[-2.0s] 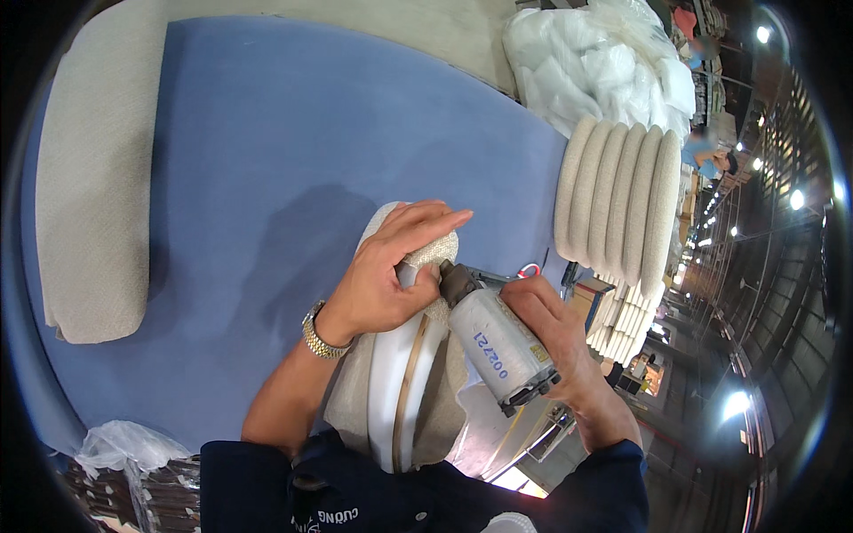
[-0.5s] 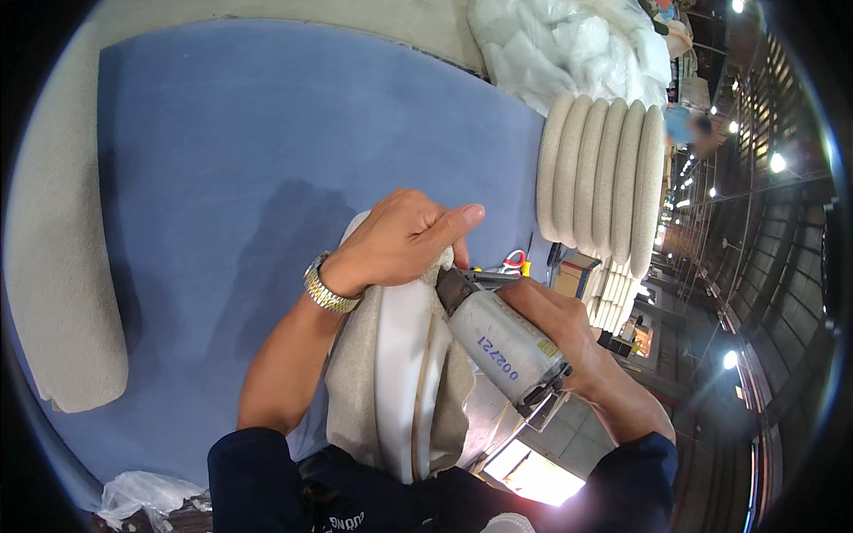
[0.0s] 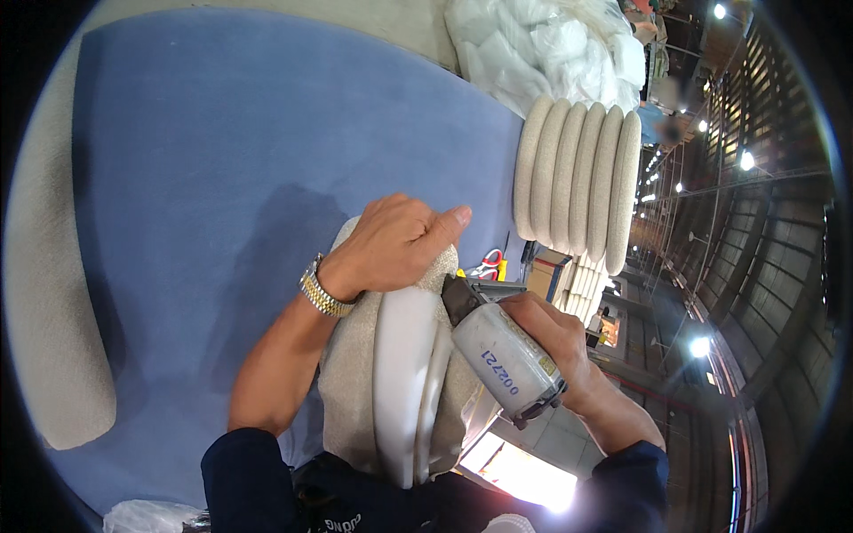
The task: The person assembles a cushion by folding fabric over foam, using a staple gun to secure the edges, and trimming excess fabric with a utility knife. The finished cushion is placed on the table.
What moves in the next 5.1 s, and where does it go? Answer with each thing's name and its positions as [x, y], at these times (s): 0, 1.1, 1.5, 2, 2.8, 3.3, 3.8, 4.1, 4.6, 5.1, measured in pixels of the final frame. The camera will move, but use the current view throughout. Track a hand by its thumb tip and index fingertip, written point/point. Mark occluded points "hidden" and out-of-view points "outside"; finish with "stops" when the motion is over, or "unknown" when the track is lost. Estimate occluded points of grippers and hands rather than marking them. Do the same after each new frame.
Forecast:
beige fabric-covered foam cushion: [397, 353] [401, 338] [389, 342] [359, 396] outside [528, 514] [521, 512] outside [324, 532] [266, 490]
silver pneumatic staple gun: [501, 349] [516, 344] [518, 335] [486, 390] [438, 335] stops
left hand: [463, 217]/[418, 256] [462, 210]/[430, 252] [450, 199]/[418, 245] [374, 219]/[379, 266] outside [519, 502]/outside [509, 503]/[542, 524] outside outside outside
right hand: [495, 358]/[496, 317] [503, 347]/[501, 299] [500, 336]/[500, 291] [467, 396]/[479, 353] [591, 438]/[616, 391] [605, 483]/[572, 503] [597, 512]/[544, 498] outside [365, 444]/[324, 419] [357, 438]/[321, 414]

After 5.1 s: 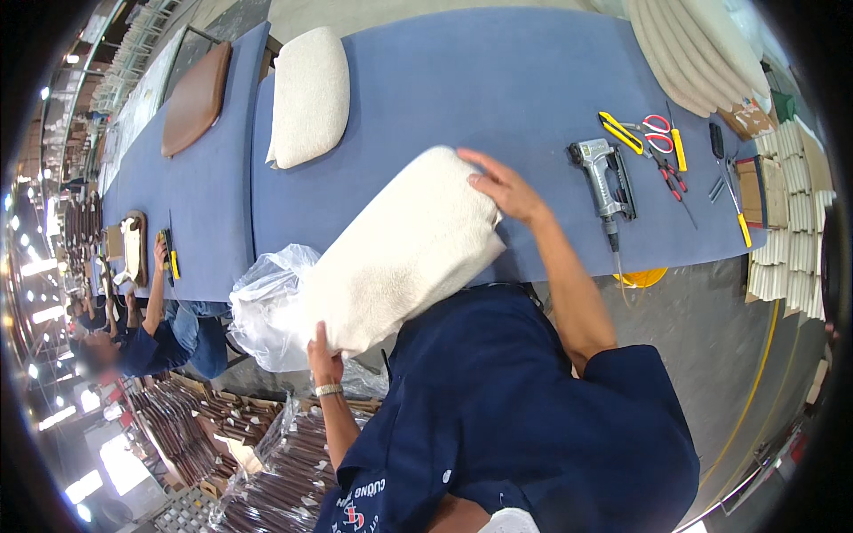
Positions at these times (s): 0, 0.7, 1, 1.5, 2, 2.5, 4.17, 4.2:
beige fabric-covered foam cushion: [400, 253] [481, 234] [501, 230] [515, 184] [511, 156] [548, 148] [531, 99] [531, 101]
left hand: [316, 325]/[329, 323] [483, 266]/[461, 218] [516, 232]/[488, 175] [526, 163]/[491, 105] [514, 90]/[490, 77] [549, 102]/[548, 76] [541, 48]/[553, 72] [543, 48]/[552, 75]
right hand: [471, 171]/[457, 161] [520, 127]/[510, 126] [524, 162]/[532, 152] [521, 84]/[522, 80] [511, 58]/[516, 63] [563, 66]/[566, 70] [543, 76]/[550, 67] [541, 78]/[548, 68]

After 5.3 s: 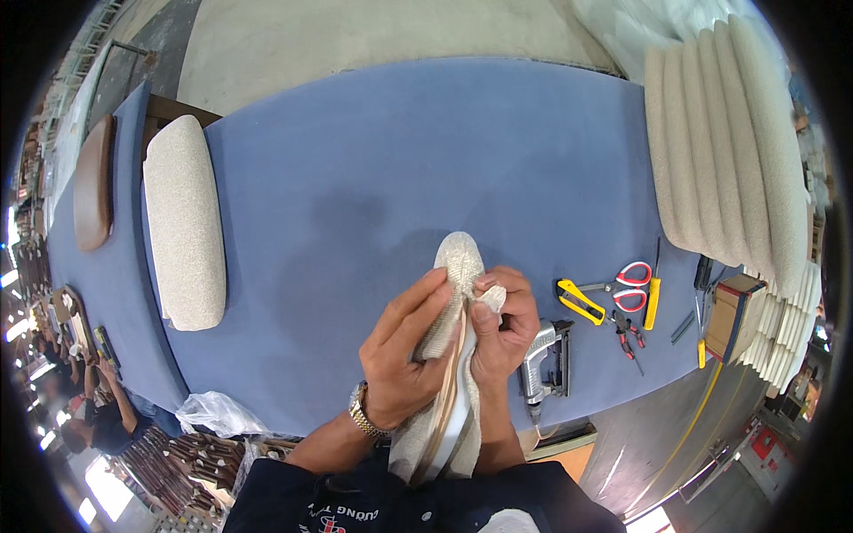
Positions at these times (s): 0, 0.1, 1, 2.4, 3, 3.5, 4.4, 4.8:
beige fabric-covered foam cushion: [449, 360] [445, 356] [432, 366] [462, 373] [450, 382] [452, 368] [460, 377] [460, 374]
silver pneumatic staple gun: [544, 360] [544, 360] [544, 360] [544, 360] [544, 360] [544, 360] [544, 360] [565, 341]
left hand: [447, 327]/[447, 288] [442, 318]/[449, 285] [428, 288]/[429, 240] [461, 269]/[472, 231] [464, 286]/[465, 245] [465, 236]/[491, 242] [483, 284]/[509, 235] [491, 294]/[520, 238]
right hand: [466, 305]/[479, 306] [461, 301]/[474, 302] [465, 274]/[477, 275] [511, 234]/[519, 234] [517, 265]/[518, 270] [500, 281]/[504, 290] [514, 291]/[515, 299] [534, 365]/[555, 349]

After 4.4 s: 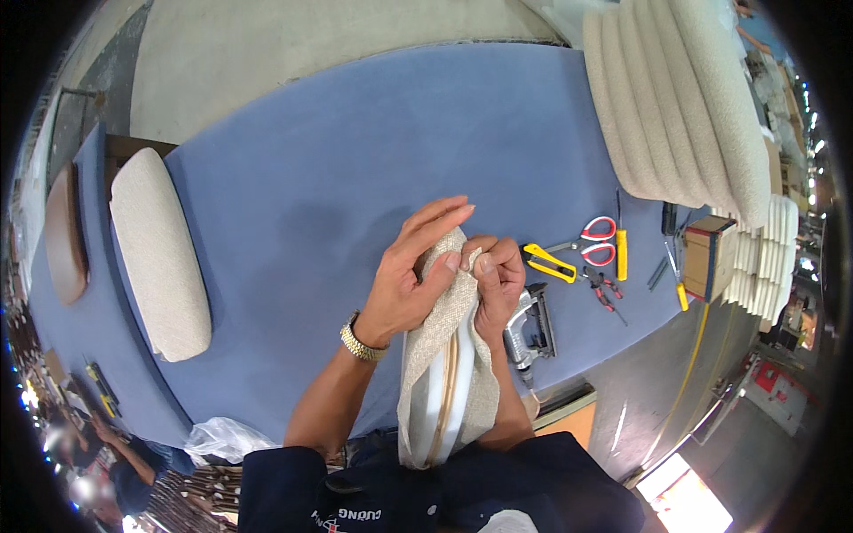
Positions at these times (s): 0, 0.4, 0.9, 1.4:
silver pneumatic staple gun: [529, 326] [545, 304] [618, 308] [545, 307]
left hand: [450, 257]/[467, 208] [459, 267]/[477, 209] [470, 275]/[492, 214] [463, 278]/[490, 213]
right hand: [480, 259]/[483, 268] [518, 333]/[535, 314] [592, 325]/[597, 283] [527, 367]/[518, 253]

